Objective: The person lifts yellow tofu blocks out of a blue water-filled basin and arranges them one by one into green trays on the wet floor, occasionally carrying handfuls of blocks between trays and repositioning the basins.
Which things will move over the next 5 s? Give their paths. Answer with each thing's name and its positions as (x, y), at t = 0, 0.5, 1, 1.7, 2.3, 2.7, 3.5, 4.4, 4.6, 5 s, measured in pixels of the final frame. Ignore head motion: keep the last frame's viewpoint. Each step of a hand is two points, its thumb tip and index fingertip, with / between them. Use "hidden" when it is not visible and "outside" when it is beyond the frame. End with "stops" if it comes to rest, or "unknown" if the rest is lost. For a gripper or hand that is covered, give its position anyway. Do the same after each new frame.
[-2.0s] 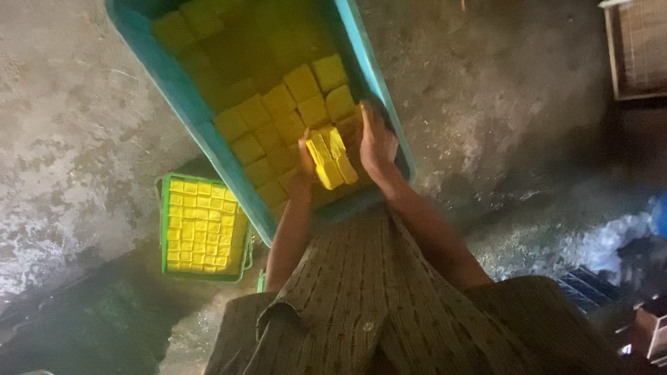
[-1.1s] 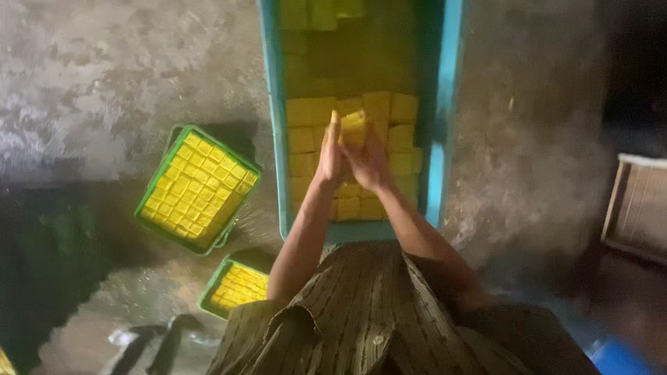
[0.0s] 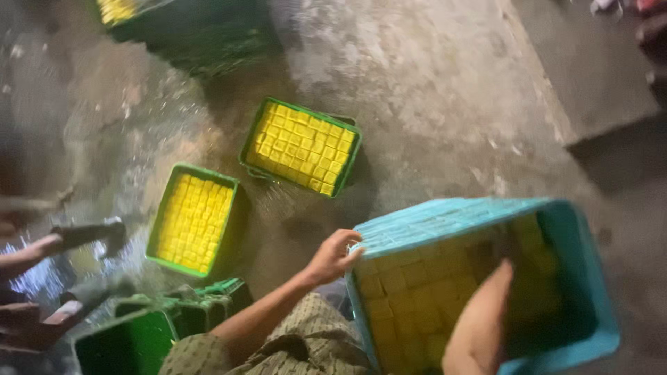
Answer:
small stack of yellow tofu blocks: (328, 187) (328, 187) (328, 187) (328, 187) (326, 208) (326, 203) (264, 179) outside outside (491, 302)
left hand: (361, 249)/(360, 240) (209, 323)/(201, 334) (228, 289)/(225, 287) (269, 200)/(273, 201) (271, 227)/(276, 229) (275, 227)/(279, 228) (263, 162)/(286, 174) (470, 333)/(481, 316) (481, 301)/(484, 284) (473, 292)/(470, 273)
right hand: (497, 228)/(508, 233) (490, 229)/(498, 233) (498, 226)/(501, 228) (313, 202)/(321, 201) (323, 210)/(335, 209) (318, 200)/(338, 203) (246, 176)/(275, 157) outside outside (499, 297)/(493, 301)

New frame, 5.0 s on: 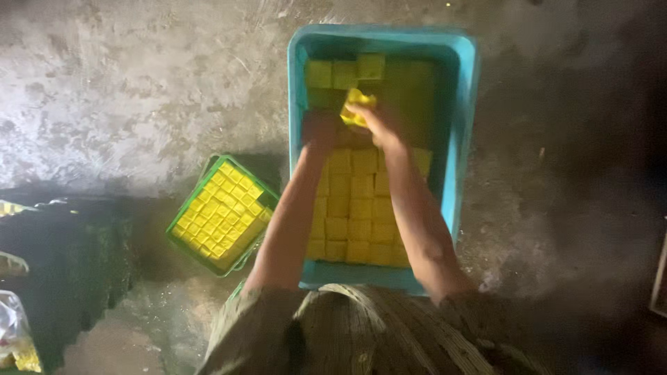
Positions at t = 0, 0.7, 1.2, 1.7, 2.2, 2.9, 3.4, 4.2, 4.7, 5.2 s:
large bunch of yellow tofu blocks: hidden hidden hidden hidden (170, 241) (255, 209) (263, 207) (247, 219) stops
left hand: (344, 122)/(329, 116) (346, 116)/(325, 105) (345, 118)/(325, 97) (341, 165)/(322, 133) (183, 290)/(170, 286) (259, 263)/(258, 261) (255, 262)/(257, 259) (253, 262)/(259, 259) (252, 263)/(258, 260) (253, 237)/(240, 233)
right hand: (344, 106)/(360, 105) (314, 88)/(324, 84) (388, 71)/(407, 57) (376, 97)/(393, 70) (262, 186)/(264, 174) (264, 207)/(278, 193) (274, 204)/(282, 193) (252, 220)/(267, 213) (255, 215)/(264, 213) (248, 226)/(257, 213)

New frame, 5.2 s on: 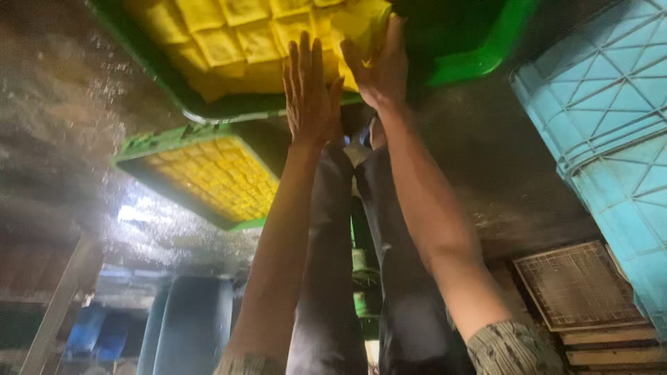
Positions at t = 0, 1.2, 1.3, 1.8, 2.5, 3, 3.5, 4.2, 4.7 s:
large bunch of yellow tofu blocks: (360, 36) (295, 160) (299, 157) (311, 142) (299, 132) (340, 178) outside outside outside
left hand: (337, 76)/(311, 45) (224, 146)/(274, 105) (228, 147)/(283, 115) (240, 130)/(295, 97) (227, 123)/(273, 88) (271, 146)/(328, 123) outside outside unknown
right hand: (344, 41)/(379, 14) outside outside outside outside outside outside outside outside

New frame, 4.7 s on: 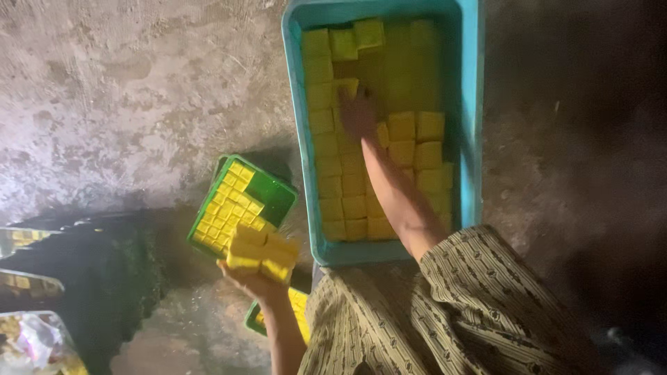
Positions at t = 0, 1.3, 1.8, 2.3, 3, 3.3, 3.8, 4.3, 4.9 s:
large bunch of yellow tofu blocks: (262, 253) (363, 84) hidden hidden hidden hidden hidden hidden hidden
left hand: (220, 267)/(240, 240) (369, 61)/(358, 55) (376, 90)/(364, 97) (381, 94)/(366, 93) (385, 94)/(371, 77) (383, 91)/(373, 66) (285, 252)/(279, 242) (289, 329)/(291, 327) (295, 351)/(302, 352)
right hand: (340, 90)/(361, 74) (364, 70)/(381, 64) (353, 111)/(353, 103) (370, 71)/(375, 62) (364, 55)/(358, 47) (425, 95)/(428, 77) (441, 109)/(466, 89) (444, 83)/(475, 63) (255, 202)/(263, 183)

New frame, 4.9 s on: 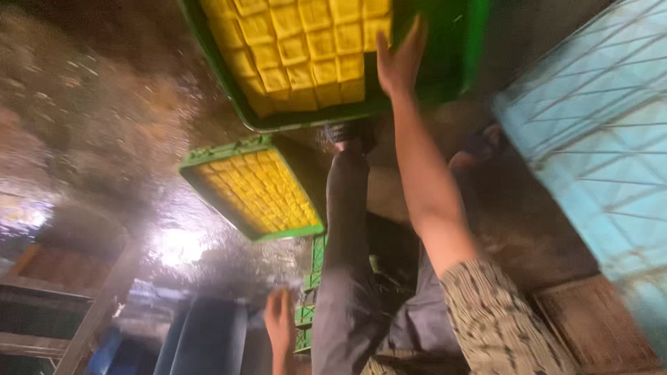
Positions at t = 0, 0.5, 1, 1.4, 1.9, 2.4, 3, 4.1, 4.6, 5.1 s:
row of yellow tofu blocks: (377, 28) (373, 29) (390, 62) (448, 306) outside outside outside hidden hidden hidden
left hand: (287, 294)/(291, 291) (313, 312)/(316, 307) (284, 284)/(284, 276) (495, 297)/(487, 265) outside outside outside outside (364, 346)/(349, 332) (358, 260)/(350, 241)
right hand: (377, 25)/(423, 0) outside (395, 37)/(413, 21) (482, 279)/(458, 261) outside outside outside outside outside outside

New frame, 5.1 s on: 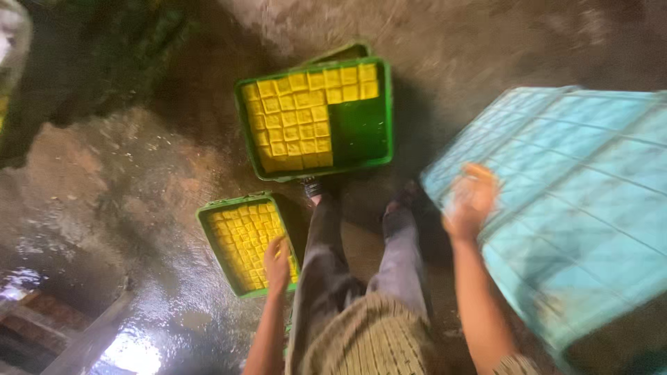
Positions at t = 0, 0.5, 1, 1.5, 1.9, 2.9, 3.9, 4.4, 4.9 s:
large bunch of yellow tofu blocks: (365, 82) (367, 96) (365, 89) (340, 92) (340, 91) (277, 130) (259, 177) (268, 177) (283, 210)
row of yellow tofu blocks: (333, 86) (333, 86) (333, 86) (333, 86) (333, 86) (328, 93) (311, 95) (313, 93) (351, 180)
left hand: (285, 237)/(283, 230) (336, 195)/(339, 193) (325, 188)/(330, 188) (321, 190)/(324, 189) (310, 113)/(313, 113) (255, 130)/(279, 120) (236, 187)/(261, 174) (244, 187)/(273, 175) (262, 183)/(295, 182)
right hand: (484, 184)/(480, 164) (366, 85)/(390, 80) (365, 80)/(378, 76) (341, 84)/(357, 82) (341, 77)/(346, 78) (320, 86)/(341, 73) (301, 85)/(325, 82) (306, 76)/(319, 81) (370, 149)/(352, 138)

